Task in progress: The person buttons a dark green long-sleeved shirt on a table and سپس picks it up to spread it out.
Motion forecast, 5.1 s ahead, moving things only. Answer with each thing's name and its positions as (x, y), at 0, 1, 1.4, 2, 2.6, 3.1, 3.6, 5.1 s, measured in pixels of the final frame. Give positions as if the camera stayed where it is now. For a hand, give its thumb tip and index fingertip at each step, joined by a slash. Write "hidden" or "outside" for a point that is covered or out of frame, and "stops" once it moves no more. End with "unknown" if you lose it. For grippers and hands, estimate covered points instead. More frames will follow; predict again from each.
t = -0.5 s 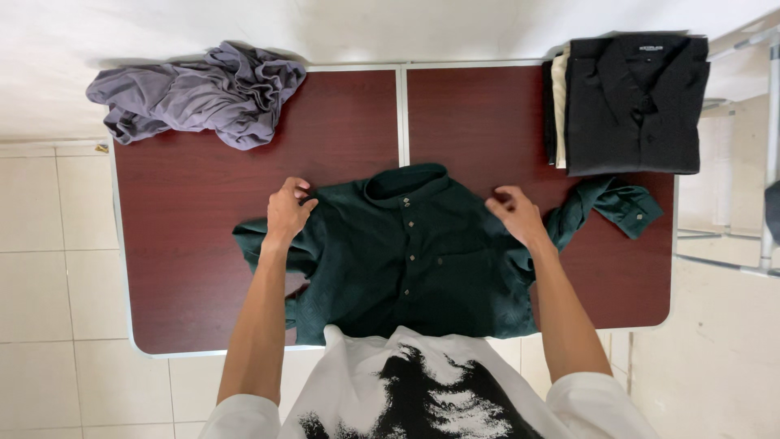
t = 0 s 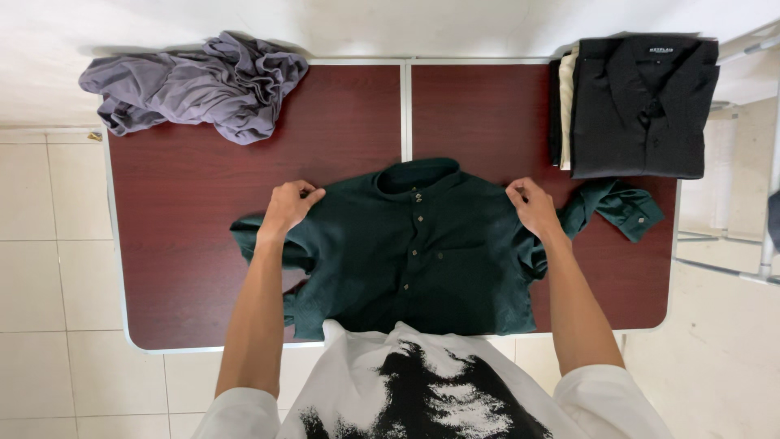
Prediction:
dark green long-sleeved shirt: (414, 251) (414, 248) (412, 249) (411, 248) (413, 245) (404, 244) (401, 244) (411, 306)
left hand: (320, 189)/(312, 187) (383, 185)/(388, 175) (429, 177)/(421, 169) (419, 179)/(414, 172) (415, 180)/(411, 167) (311, 184)/(299, 166) (304, 181)/(301, 178) (322, 295)/(320, 295)
right hand: (506, 192)/(510, 188) (530, 191)/(523, 191) (494, 203)/(496, 203) (487, 198)/(495, 183) (496, 181)/(499, 176) (496, 186)/(500, 179) (505, 183)/(507, 182) (509, 312)/(508, 311)

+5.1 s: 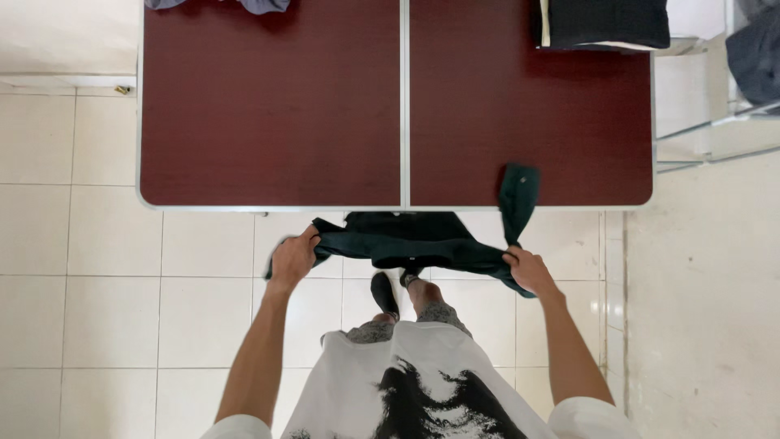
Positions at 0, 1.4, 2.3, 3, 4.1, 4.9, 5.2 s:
dark green long-sleeved shirt: (405, 246) (423, 253) (419, 262) (435, 255) (443, 330) (418, 243) (422, 242)
left hand: (314, 235)/(312, 236) (279, 226)/(285, 228) (306, 235)/(319, 238) (429, 285)/(432, 273) (428, 311)/(432, 306) (275, 242)/(279, 242) (274, 238)/(280, 239)
right hand: (504, 252)/(504, 253) (565, 239)/(564, 234) (536, 244)/(522, 241) (439, 275)/(439, 268) (433, 304)/(418, 291) (554, 257)/(555, 238) (570, 252)/(573, 245)

